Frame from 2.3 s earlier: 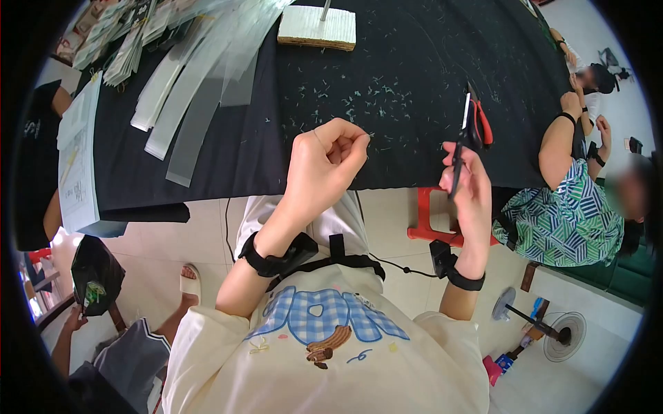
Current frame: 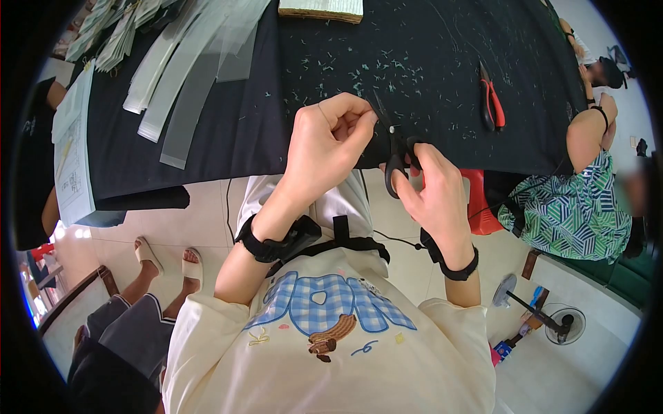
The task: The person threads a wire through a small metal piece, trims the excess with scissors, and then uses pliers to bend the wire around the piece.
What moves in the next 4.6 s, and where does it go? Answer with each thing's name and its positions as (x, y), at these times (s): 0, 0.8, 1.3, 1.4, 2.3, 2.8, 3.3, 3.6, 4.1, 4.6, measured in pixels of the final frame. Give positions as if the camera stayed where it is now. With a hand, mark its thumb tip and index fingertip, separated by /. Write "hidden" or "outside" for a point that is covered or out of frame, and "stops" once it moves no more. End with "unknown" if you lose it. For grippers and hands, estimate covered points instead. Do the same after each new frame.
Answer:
black scissors: (394, 136) (393, 135) (409, 140) (400, 143) (396, 136) (399, 138) (403, 138) (404, 139) (406, 140) (456, 131)
small green piece on thin wire: hidden (374, 109) (380, 112) (379, 112) (380, 111) (381, 113) (385, 114) (387, 114) (390, 114) (398, 115)
right hand: (394, 171)/(412, 158) (393, 171)/(411, 161) (392, 174)/(420, 164) (387, 176)/(415, 163) (393, 171)/(418, 161) (394, 175)/(418, 165) (399, 176)/(422, 169) (401, 176)/(423, 172) (404, 177)/(425, 175) (420, 164)/(432, 167)

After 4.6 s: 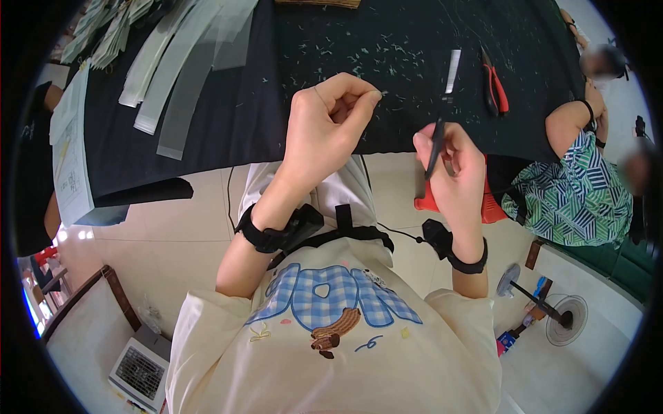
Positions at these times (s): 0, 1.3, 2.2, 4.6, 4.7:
black scissors: (444, 108) (436, 84) (434, 80) (387, 152) (387, 152)
right hand: (409, 142)/(422, 145) (388, 106)/(391, 107) (385, 106)/(388, 106) (377, 178)/(375, 201) (377, 179)/(375, 201)

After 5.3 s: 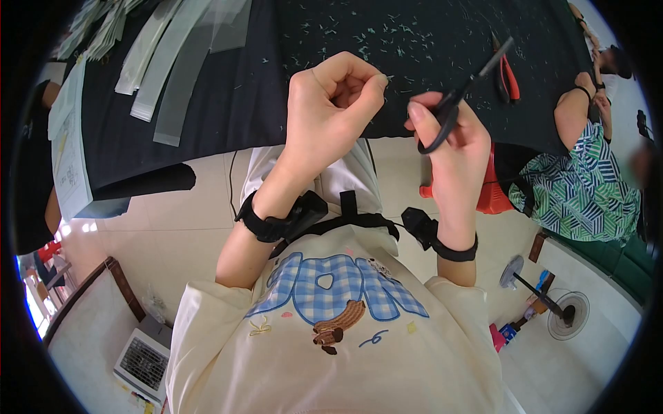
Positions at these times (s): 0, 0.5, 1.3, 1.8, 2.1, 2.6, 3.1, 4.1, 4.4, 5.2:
black scissors: (465, 85) (444, 66) (448, 73) (446, 74) (447, 76) (453, 81) (435, 93) (437, 74) (445, 103) (386, 138)
small green piece on thin wire: (387, 77) (392, 81) (396, 81) (400, 84) (400, 85) (396, 84) (388, 79) (393, 83) (388, 73) (387, 71)
left hand: (380, 80)/(376, 87) (382, 82)/(378, 89) (383, 86)/(383, 89) (385, 91)/(388, 92) (386, 92)/(387, 93) (385, 90)/(385, 91) (380, 83)/(378, 87) (385, 86)/(379, 91) (381, 82)/(376, 87) (379, 77)/(373, 85)
right hand: (411, 111)/(413, 105) (391, 93)/(395, 88) (397, 92)/(402, 90) (394, 99)/(403, 93) (395, 102)/(404, 95) (400, 99)/(405, 97) (394, 123)/(406, 124) (386, 97)/(393, 94) (396, 126)/(401, 134) (361, 162)/(373, 189)

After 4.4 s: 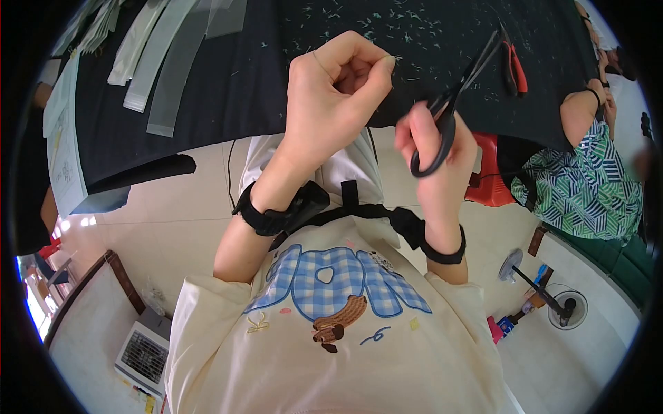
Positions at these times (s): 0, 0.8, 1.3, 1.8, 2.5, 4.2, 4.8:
black scissors: (457, 91) (392, 126) stops
right hand: (404, 114)/(409, 122) (366, 151)/(377, 179) (368, 151)/(379, 181) (374, 151)/(371, 177) (369, 149)/(380, 182) stops

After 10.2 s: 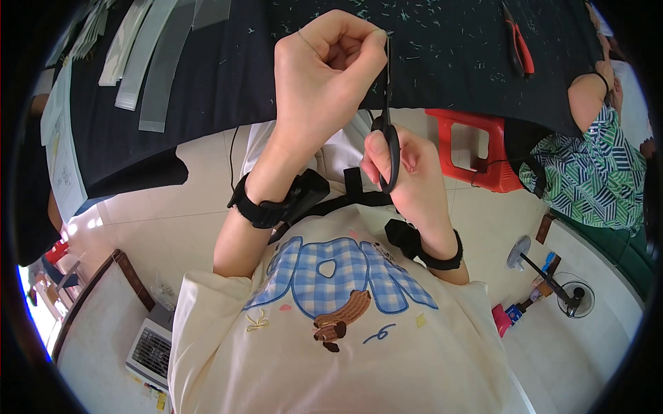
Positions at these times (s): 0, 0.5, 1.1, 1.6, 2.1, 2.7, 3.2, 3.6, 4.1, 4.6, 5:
black scissors: (385, 109) (388, 107) (386, 108) (387, 110) (396, 113) (423, 108) (432, 108) (433, 111) stops
small green piece on thin wire: (388, 33) (389, 33) (389, 33) (388, 34) (387, 34) (401, 46) (430, 79) stops
left hand: (381, 40)/(381, 39) (372, 39)/(372, 36) (372, 39)/(371, 37) (371, 38)/(369, 39) (371, 37)/(373, 35) (387, 43)/(387, 54) (419, 84)/(418, 93) (420, 90)/(421, 96) (418, 93)/(417, 96) stops
right hand: (359, 135)/(379, 171) (363, 134)/(375, 168) (358, 133)/(378, 171) (361, 137)/(378, 172) (366, 140)/(377, 169) (375, 148)/(411, 135) (402, 140)/(443, 129) (402, 146)/(443, 128) (405, 149)/(439, 134) (414, 154)/(440, 147) (411, 152)/(442, 151)

